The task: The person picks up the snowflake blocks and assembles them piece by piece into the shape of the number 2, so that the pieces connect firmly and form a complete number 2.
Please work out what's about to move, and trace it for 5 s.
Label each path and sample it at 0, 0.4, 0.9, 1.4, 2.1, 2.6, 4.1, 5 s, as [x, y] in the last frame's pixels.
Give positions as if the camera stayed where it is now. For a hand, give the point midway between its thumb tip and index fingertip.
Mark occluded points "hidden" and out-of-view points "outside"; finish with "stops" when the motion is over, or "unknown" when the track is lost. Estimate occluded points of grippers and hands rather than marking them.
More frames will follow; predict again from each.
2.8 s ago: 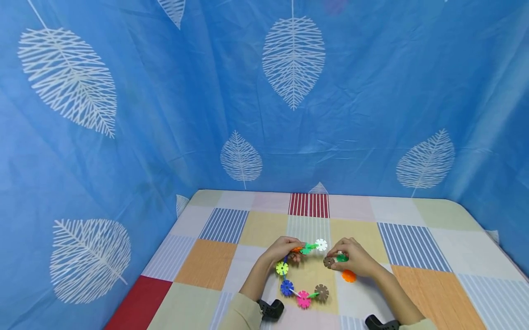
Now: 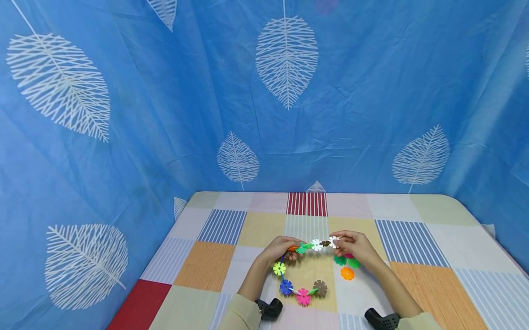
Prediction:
white snowflake block: [334, 242] [333, 244] [333, 246] [333, 246] [333, 247] [332, 246] [325, 247] [324, 251]
left hand: [305, 245] [306, 246] [305, 247] [306, 247] [306, 247] [308, 248] [316, 254] [316, 256]
right hand: [334, 240] [334, 243] [333, 244] [334, 244] [334, 246] [333, 245] [325, 245] [324, 249]

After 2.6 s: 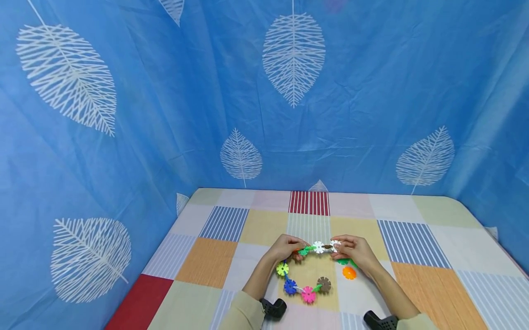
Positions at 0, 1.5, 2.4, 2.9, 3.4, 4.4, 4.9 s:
multicolored snowflake block chain: [293, 264] [293, 271] [293, 271] [292, 269] [299, 231] [312, 236] [311, 236]
brown snowflake block: [327, 247] [320, 248] [320, 251] [321, 246] [329, 240] [300, 260] [300, 260]
white snowflake block: [335, 246] [327, 246] [327, 250] [328, 244] [336, 244] [293, 266] [294, 267]
left hand: [310, 247] [319, 253] [319, 255] [316, 246] [282, 234] [280, 225] [294, 262]
right hand: [336, 244] [328, 244] [326, 249] [329, 242] [341, 244] [300, 273] [357, 249]

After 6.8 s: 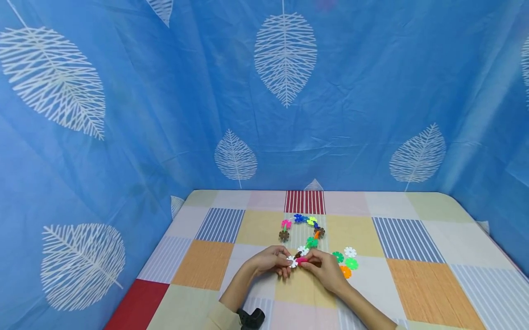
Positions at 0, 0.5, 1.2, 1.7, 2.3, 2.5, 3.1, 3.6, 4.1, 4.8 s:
dark green snowflake block: [338, 257] [338, 257] [328, 255] [310, 260] [307, 262] stops
white snowflake block: [350, 252] [350, 252] [350, 252] [350, 252] [350, 252] [350, 252] [352, 251] [323, 257] [319, 260] [315, 264]
right hand: [303, 265] [302, 262] [328, 258] [310, 258] [308, 261] [311, 258] [351, 253] [323, 261] [320, 262] [317, 266]

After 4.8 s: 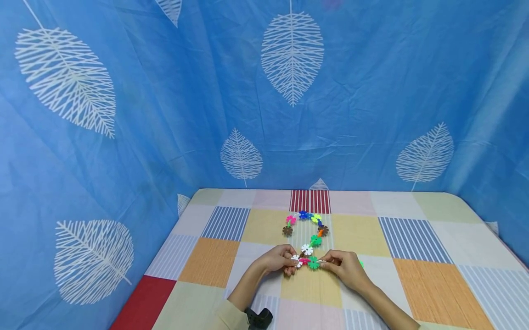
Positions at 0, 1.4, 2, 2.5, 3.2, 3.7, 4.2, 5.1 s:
light green snowflake block: hidden [341, 257] [329, 259] stops
orange snowflake block: [347, 275] [347, 275] [347, 275] [347, 275] [341, 274] [340, 260] stops
left hand: [300, 263] [297, 260] [297, 260] [297, 262] [297, 263] [327, 257] [333, 265] [335, 266]
right hand: [323, 265] [342, 255] [333, 257] [330, 259] [339, 271] [342, 260] [342, 263] [342, 267]

